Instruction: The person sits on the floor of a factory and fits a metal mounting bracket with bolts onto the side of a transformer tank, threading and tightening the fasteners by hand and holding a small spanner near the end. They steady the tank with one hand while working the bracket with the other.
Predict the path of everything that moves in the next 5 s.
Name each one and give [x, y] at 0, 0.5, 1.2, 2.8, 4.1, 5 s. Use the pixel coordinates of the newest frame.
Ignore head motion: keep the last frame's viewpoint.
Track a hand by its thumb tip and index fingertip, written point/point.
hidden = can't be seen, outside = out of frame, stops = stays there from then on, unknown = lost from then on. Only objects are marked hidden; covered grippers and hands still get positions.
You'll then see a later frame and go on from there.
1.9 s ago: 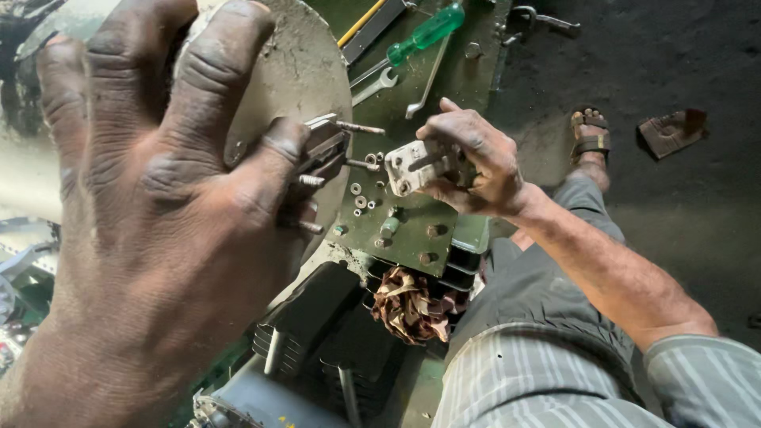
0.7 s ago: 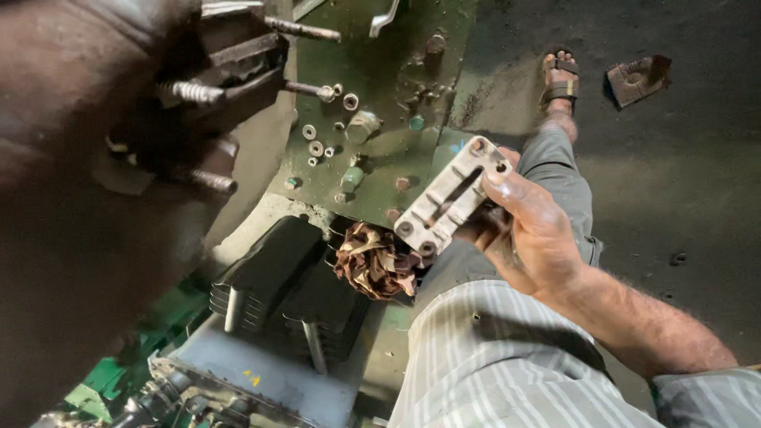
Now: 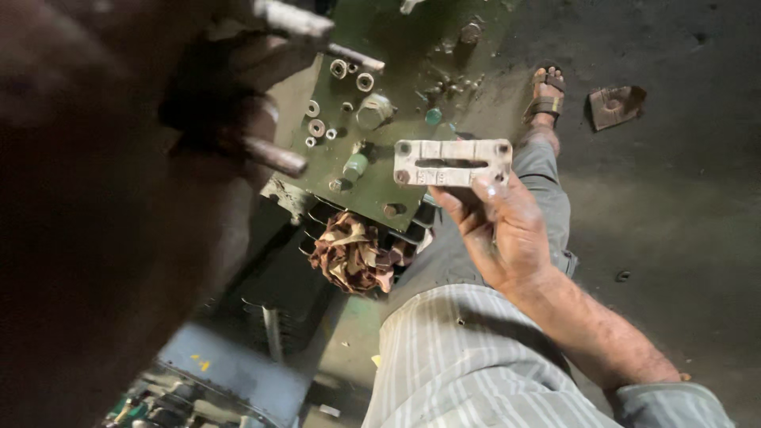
slotted metal bracket: [452, 163] [449, 178] [433, 191] [479, 282] [297, 245] [271, 277]
right hand: [483, 176]/[467, 148] [518, 172]/[469, 165] [452, 234]/[473, 177] [487, 325]/[519, 270] [422, 312]/[351, 115] [394, 341]/[331, 162]

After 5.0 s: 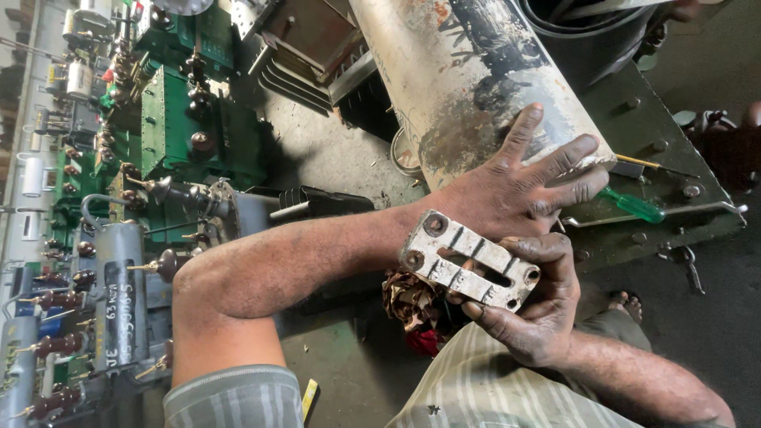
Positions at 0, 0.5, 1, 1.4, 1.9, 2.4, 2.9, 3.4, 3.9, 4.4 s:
slotted metal bracket: [470, 262] [468, 264] [469, 265] [470, 266] [467, 267] [461, 268] [509, 269] [548, 273] [520, 236] [519, 227]
left hand: [545, 229]/[540, 226] [543, 224]/[539, 210] [541, 221]/[531, 214] [539, 215]/[521, 214] [535, 218]/[527, 211] [531, 217]/[520, 206] [520, 199]/[507, 217] [514, 201]/[536, 197] [522, 207]/[527, 195] [517, 211]/[531, 193]
right hand: [480, 307]/[514, 254] [477, 308]/[513, 256] [477, 308]/[515, 255] [478, 309]/[517, 256] [478, 311]/[516, 258] [472, 313]/[512, 262] [518, 311]/[561, 265] [545, 302]/[590, 274] [509, 261]/[561, 233] [507, 234]/[563, 218]

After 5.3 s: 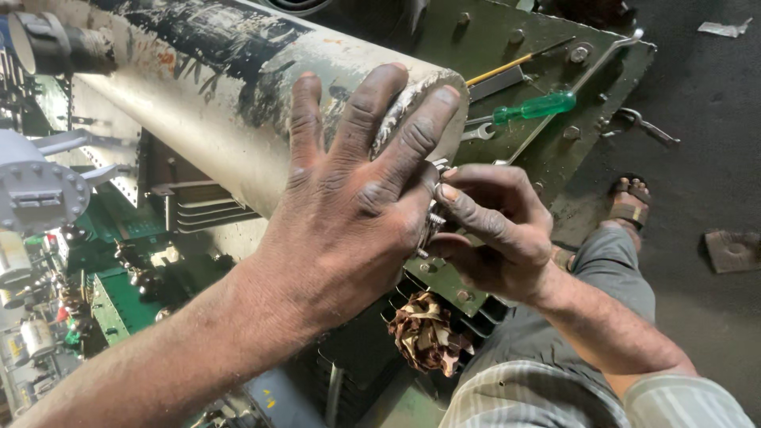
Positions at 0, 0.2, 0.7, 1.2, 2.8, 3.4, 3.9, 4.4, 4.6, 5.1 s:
slotted metal bracket: [433, 212] [436, 210] [447, 193] [450, 193] hidden hidden [439, 193] hidden hidden hidden
small metal nut: hidden hidden hidden hidden hidden hidden hidden [473, 216] [473, 203] [476, 195]
left hand: [431, 219]/[436, 151] [407, 211]/[429, 150] [417, 224]/[421, 197] [421, 225]/[426, 203] [417, 225]/[412, 207] [388, 231]/[394, 221] [366, 197]/[377, 185] [388, 205]/[390, 194] [389, 208]/[394, 203] [380, 201]/[369, 205]
right hand: [431, 245]/[450, 193] [432, 242]/[455, 188] [428, 245]/[438, 187] [447, 233]/[444, 192] [544, 159]/[585, 123] [487, 209]/[480, 206] [479, 196]/[472, 200] [491, 214]/[487, 194] [486, 205]/[485, 191] [490, 203]/[492, 190]

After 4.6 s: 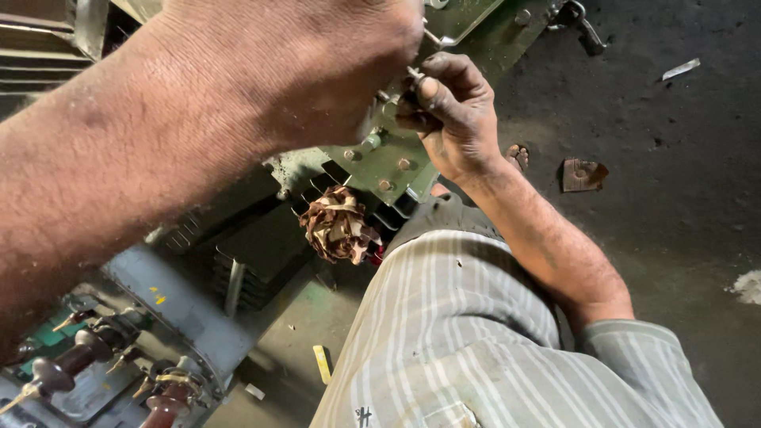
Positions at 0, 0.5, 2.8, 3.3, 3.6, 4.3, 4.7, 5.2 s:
left hand: [333, 54]/[340, 49] [322, 43]/[307, 47] unknown
right hand: [429, 84]/[429, 69] [433, 83]/[437, 69] [410, 60]/[405, 55] [419, 82]/[426, 84] [428, 71]/[427, 60] [450, 83]/[461, 65] [445, 82]/[455, 63] [444, 54]/[431, 70]

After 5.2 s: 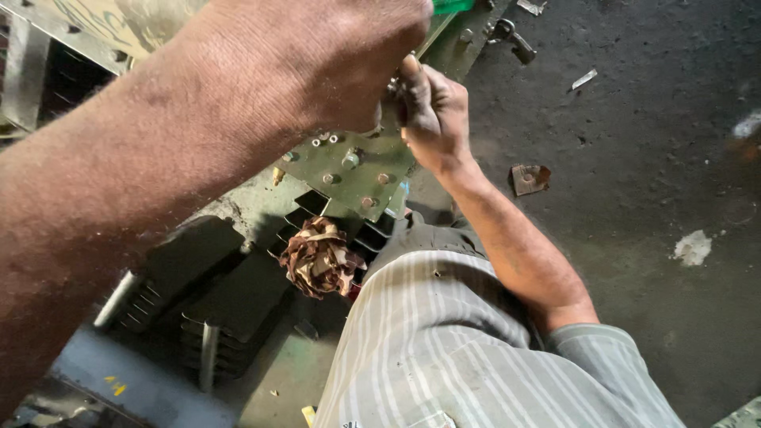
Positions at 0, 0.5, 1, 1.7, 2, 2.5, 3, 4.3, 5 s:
slotted metal bracket: hidden hidden hidden [383, 66] [341, 62] [356, 65] [367, 71] hidden hidden
left hand: [362, 71]/[358, 45] [365, 74]/[352, 28] [355, 77]/[341, 34] [348, 75]/[357, 32] [289, 65]/[283, 37] [319, 57]/[323, 38] [324, 52]/[328, 32] [346, 91]/[352, 24] [348, 88]/[351, 23]
right hand: [409, 68]/[398, 86] [412, 63]/[390, 95] [403, 70]/[392, 94] [389, 77]/[385, 74] [376, 86]/[368, 108] [389, 84]/[380, 96] [377, 86]/[371, 99] [384, 58]/[378, 75] [379, 69]/[382, 77]

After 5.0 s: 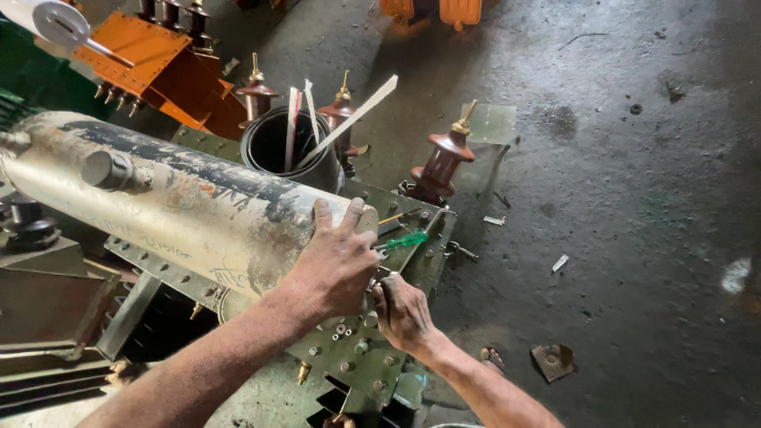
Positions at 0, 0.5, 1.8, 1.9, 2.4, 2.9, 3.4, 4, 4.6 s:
left hand: [354, 294]/[353, 260] [354, 295]/[354, 263] [352, 290]/[355, 262] [354, 293]/[355, 263] [372, 280]/[375, 260] [389, 262]/[389, 246] [396, 262]/[400, 249] [398, 262]/[401, 250] [394, 270]/[399, 249]
right hand: [372, 281]/[376, 284] [376, 279]/[377, 278] [374, 275]/[375, 285] [377, 269]/[369, 292] [389, 270]/[385, 294] [402, 276]/[398, 287] [401, 282]/[398, 291] [404, 282]/[396, 301] [397, 280]/[391, 295]

